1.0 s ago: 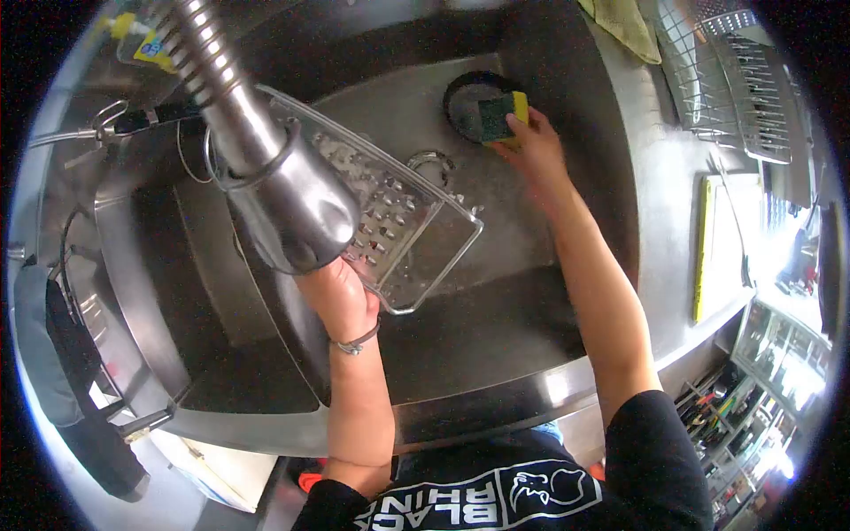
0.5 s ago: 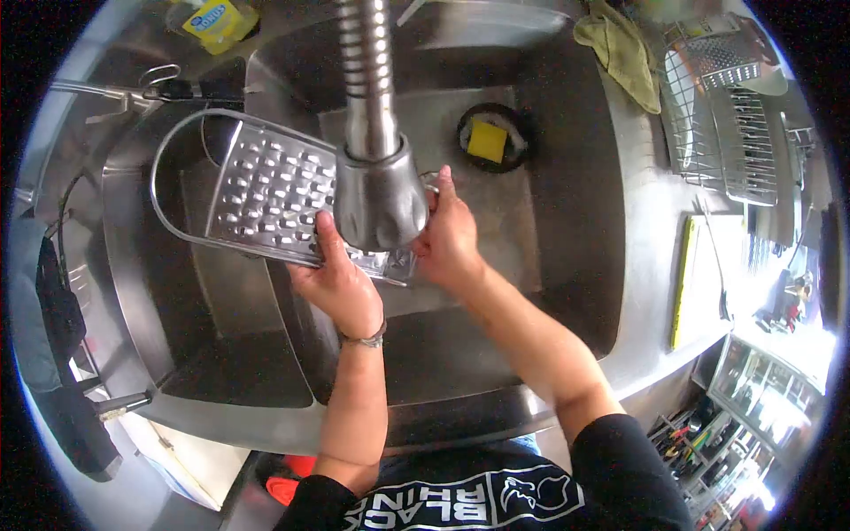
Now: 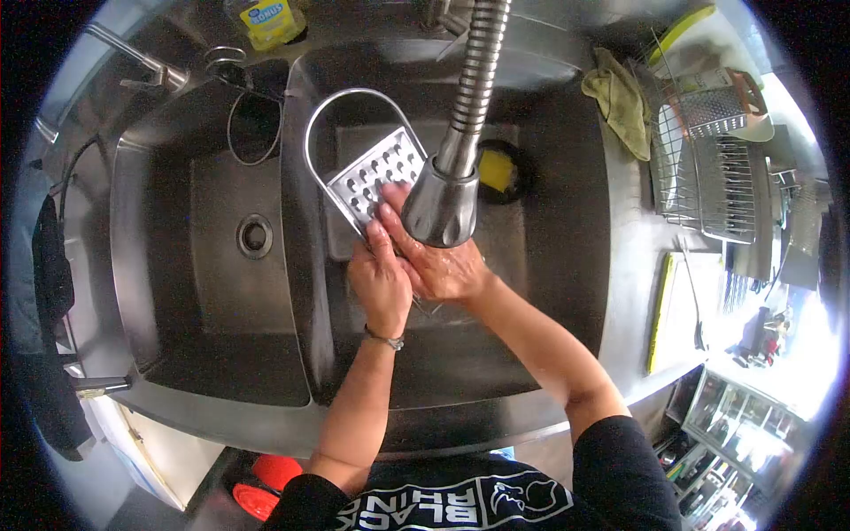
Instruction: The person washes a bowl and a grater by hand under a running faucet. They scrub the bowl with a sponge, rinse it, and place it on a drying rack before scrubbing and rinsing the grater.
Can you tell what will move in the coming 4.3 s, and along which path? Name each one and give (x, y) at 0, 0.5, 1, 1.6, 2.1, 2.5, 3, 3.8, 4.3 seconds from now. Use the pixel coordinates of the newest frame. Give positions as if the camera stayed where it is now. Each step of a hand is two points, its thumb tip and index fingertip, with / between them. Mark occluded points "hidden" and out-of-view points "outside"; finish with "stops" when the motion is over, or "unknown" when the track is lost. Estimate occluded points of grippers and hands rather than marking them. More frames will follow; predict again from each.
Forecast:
flat metal grater with loop handle: (388, 192) (421, 231) (437, 284) (416, 275) (440, 267) (440, 256) (403, 225) (402, 225) (481, 179)
left hand: (377, 222)/(391, 230) (404, 227)/(414, 242) (402, 225)/(401, 206) (358, 225)/(384, 235) (397, 238)/(406, 218) (424, 237)/(418, 236) (383, 226)/(386, 220) (375, 225)/(374, 203) (423, 234)/(416, 238)
right hand: (400, 254)/(389, 203) (410, 247)/(411, 188) (468, 254)/(464, 270) (420, 239)/(426, 236) (491, 183)/(478, 184) (501, 169)/(484, 166) (417, 256)/(437, 237) (451, 231)/(439, 243) (494, 205)/(481, 199)

